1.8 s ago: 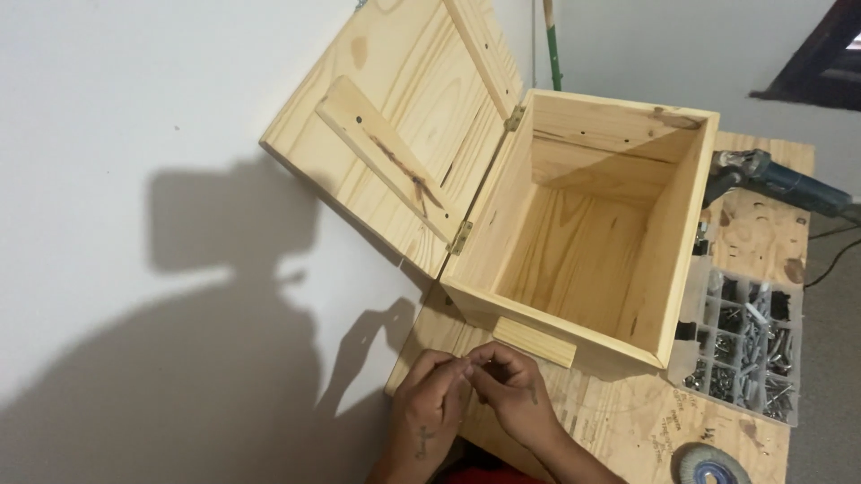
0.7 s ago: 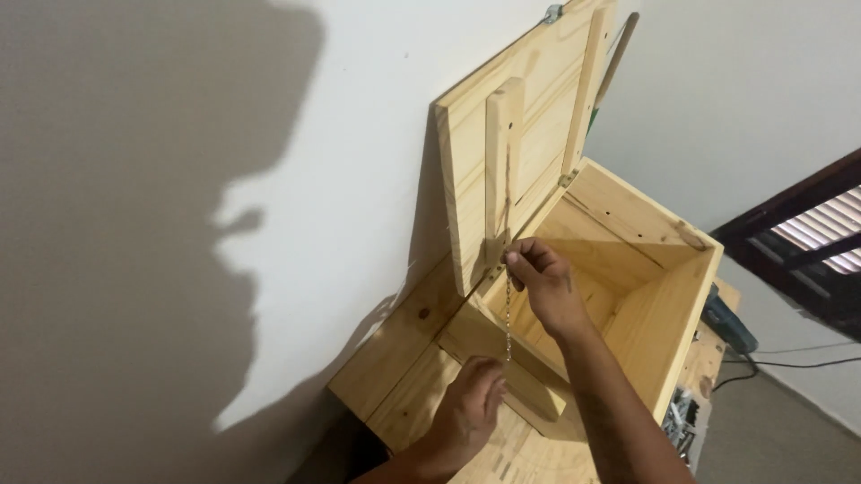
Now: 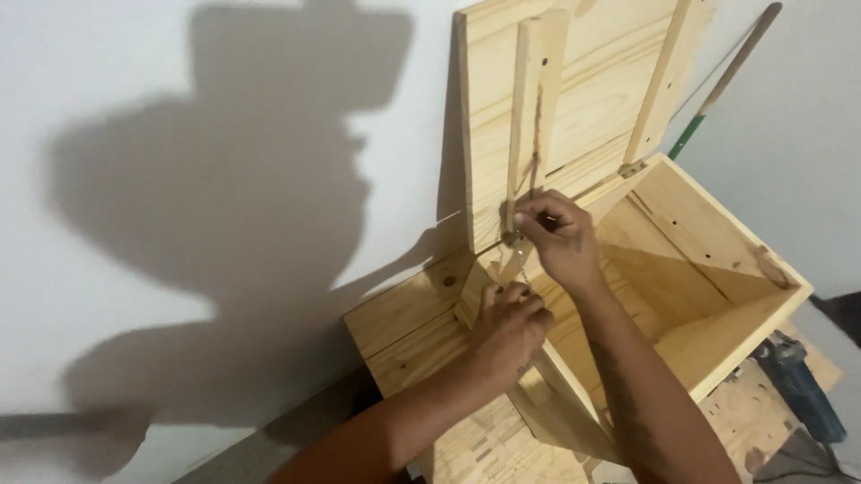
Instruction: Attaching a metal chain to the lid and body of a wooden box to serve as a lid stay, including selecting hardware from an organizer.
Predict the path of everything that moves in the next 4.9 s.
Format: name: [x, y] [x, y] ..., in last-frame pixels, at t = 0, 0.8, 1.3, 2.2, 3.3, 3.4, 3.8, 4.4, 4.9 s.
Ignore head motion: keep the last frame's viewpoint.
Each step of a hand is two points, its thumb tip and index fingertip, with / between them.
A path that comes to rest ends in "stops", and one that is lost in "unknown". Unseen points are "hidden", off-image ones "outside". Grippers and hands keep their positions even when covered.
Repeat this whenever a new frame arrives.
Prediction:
thin metal chain: [519, 265] [509, 278] [522, 332] [524, 330] [528, 288] [528, 290] [523, 286] stops
left hand: [540, 336]/[544, 328] [529, 339]/[529, 319] [520, 334]/[515, 309] [527, 336]/[522, 311] [521, 336]/[542, 314] [541, 318]/[533, 326] [494, 346]/[542, 317] [509, 331]/[534, 319] [521, 336]/[532, 334]
right hand: [506, 216]/[508, 214] [504, 223]/[499, 226] [507, 229]/[502, 230] [499, 229]/[496, 234] [512, 205]/[507, 215] [513, 206]/[506, 213] [514, 206]/[510, 223] [507, 206]/[505, 211] [507, 209]/[504, 211]

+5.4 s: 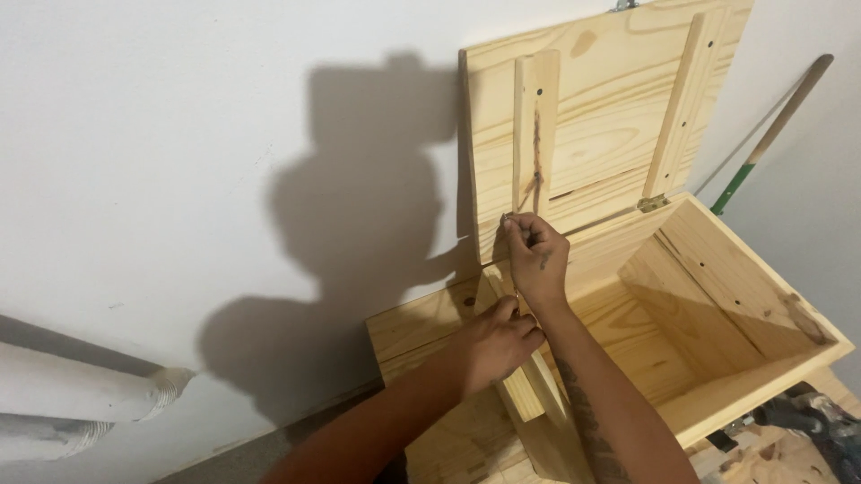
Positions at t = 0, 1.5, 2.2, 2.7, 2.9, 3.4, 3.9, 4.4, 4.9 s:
thin metal chain: [515, 292] [515, 286] [525, 302] [442, 321] [424, 335] [433, 315] [508, 299] [503, 289] [504, 287]
left hand: [517, 343]/[523, 344] [514, 338]/[521, 344] [487, 332]/[512, 314] [480, 294]/[496, 279] [470, 294]/[484, 281] [442, 281]/[453, 271] [489, 241]/[493, 239] [502, 256]/[506, 252] [496, 241]/[497, 240]
right hand: [508, 223]/[504, 224] [510, 224]/[507, 226] [565, 254]/[560, 257] [490, 291]/[483, 294] [484, 308]/[474, 297] [426, 330]/[427, 328] [520, 326]/[521, 314] [523, 327]/[503, 316] [523, 315]/[510, 308]

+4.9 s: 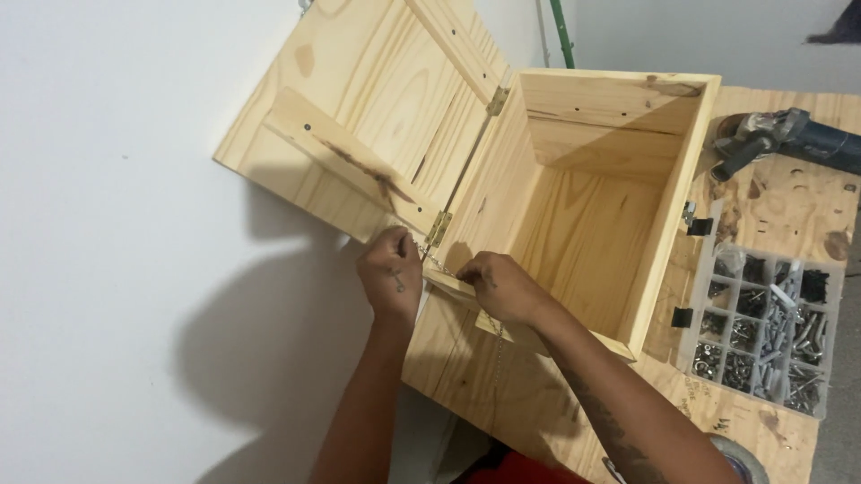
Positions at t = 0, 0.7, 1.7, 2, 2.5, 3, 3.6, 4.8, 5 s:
thin metal chain: [441, 266] [447, 271] [438, 267] [436, 265] [435, 266] [436, 264] [436, 264] [486, 334] [483, 333]
left hand: [405, 239]/[406, 236] [406, 246]/[404, 255] [403, 246]/[394, 246] [411, 238]/[399, 241] [408, 231]/[398, 236] [397, 234]/[405, 230] [396, 232]/[404, 228] [423, 252]/[425, 250] [427, 265]/[427, 266]
right hand: [472, 275]/[460, 277] [463, 297]/[455, 286] [466, 313]/[460, 293] [466, 310]/[460, 294] [467, 308]/[459, 289] [467, 308]/[457, 289] [467, 308]/[450, 286] [461, 304]/[452, 282] [449, 305]/[451, 285]

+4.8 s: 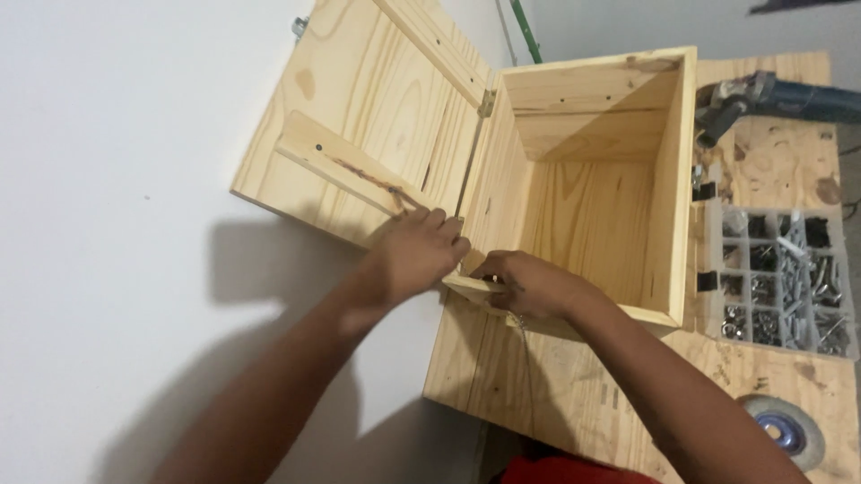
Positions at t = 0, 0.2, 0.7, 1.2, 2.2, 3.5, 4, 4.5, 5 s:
hinged wooden box lid: [370, 124] [370, 124] [370, 124] [370, 124] [390, 125] [425, 112] [390, 123] stops
left hand: [443, 256]/[444, 254] [451, 267]/[451, 268] [465, 276]/[469, 277] [483, 273]/[494, 257] [452, 265]/[425, 249] [435, 254]/[440, 259] [435, 261]/[430, 251] [432, 253]/[432, 258] [433, 258]/[434, 270]
right hand: [490, 302]/[476, 282] [480, 304]/[476, 284] [472, 282]/[459, 257] [480, 278]/[474, 270] [488, 278]/[489, 265] stops

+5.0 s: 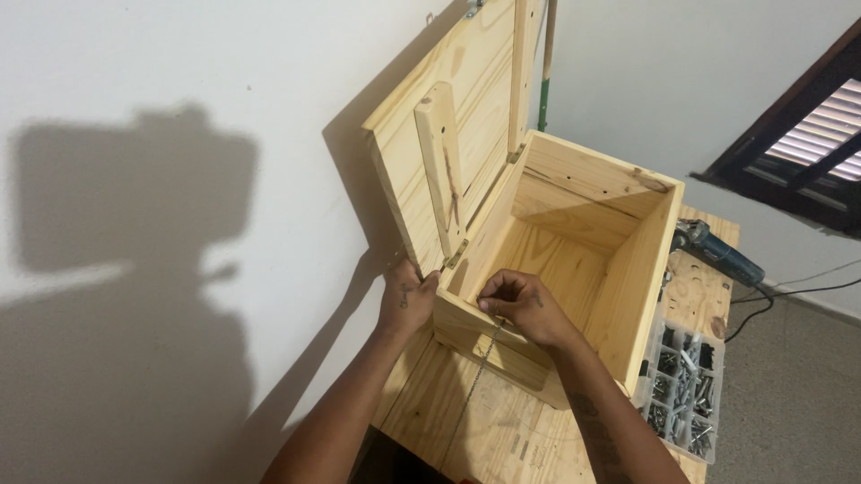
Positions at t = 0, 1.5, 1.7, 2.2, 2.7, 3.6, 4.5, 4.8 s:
thin metal chain: [486, 360] [486, 361] [486, 362] [487, 362] [487, 363] [494, 344] [549, 414] [543, 419]
hinged wooden box lid: [457, 134] [454, 134] [454, 134] [451, 133] [449, 134] [442, 133] [460, 138] [439, 148]
pine wooden box: [558, 269] [558, 269] [558, 269] [558, 269] [558, 269] [558, 269] [554, 267] [542, 278]
left hand: [438, 269]/[431, 280] [437, 264]/[433, 265] [439, 266]/[433, 265] [435, 267]/[429, 261] [433, 270]/[428, 267] [434, 273]/[416, 283] [434, 274]/[413, 288] [418, 283]/[410, 297]
right hand: [478, 309]/[482, 296] [480, 311]/[484, 301] [480, 311]/[484, 302] [479, 312]/[484, 302] [481, 313]/[484, 303] [565, 348]/[571, 345] [603, 348]/[613, 348] [587, 360]/[598, 360]

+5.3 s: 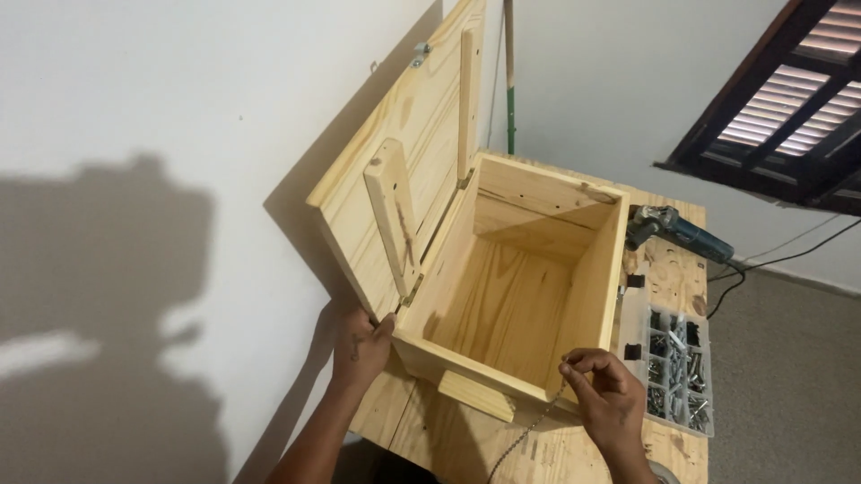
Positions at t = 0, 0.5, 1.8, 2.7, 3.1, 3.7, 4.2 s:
thin metal chain: [530, 428] [523, 433] [516, 444] [506, 452] [459, 444] [373, 332] [379, 344]
hinged wooden box lid: [404, 177] [370, 182] [363, 179] [359, 186] [363, 192] [340, 200] [330, 201]
left hand: [392, 314]/[383, 337] [381, 324]/[367, 345] [376, 328]/[358, 353] [374, 334]/[348, 364] [371, 353]/[359, 340] [359, 349]/[356, 342] [356, 327]/[306, 307]
right hand: [564, 373]/[574, 374] [557, 375]/[566, 379] [563, 385]/[573, 390] [555, 398]/[568, 406] [439, 367]/[441, 361] [378, 320]/[396, 319] [371, 313]/[389, 309]

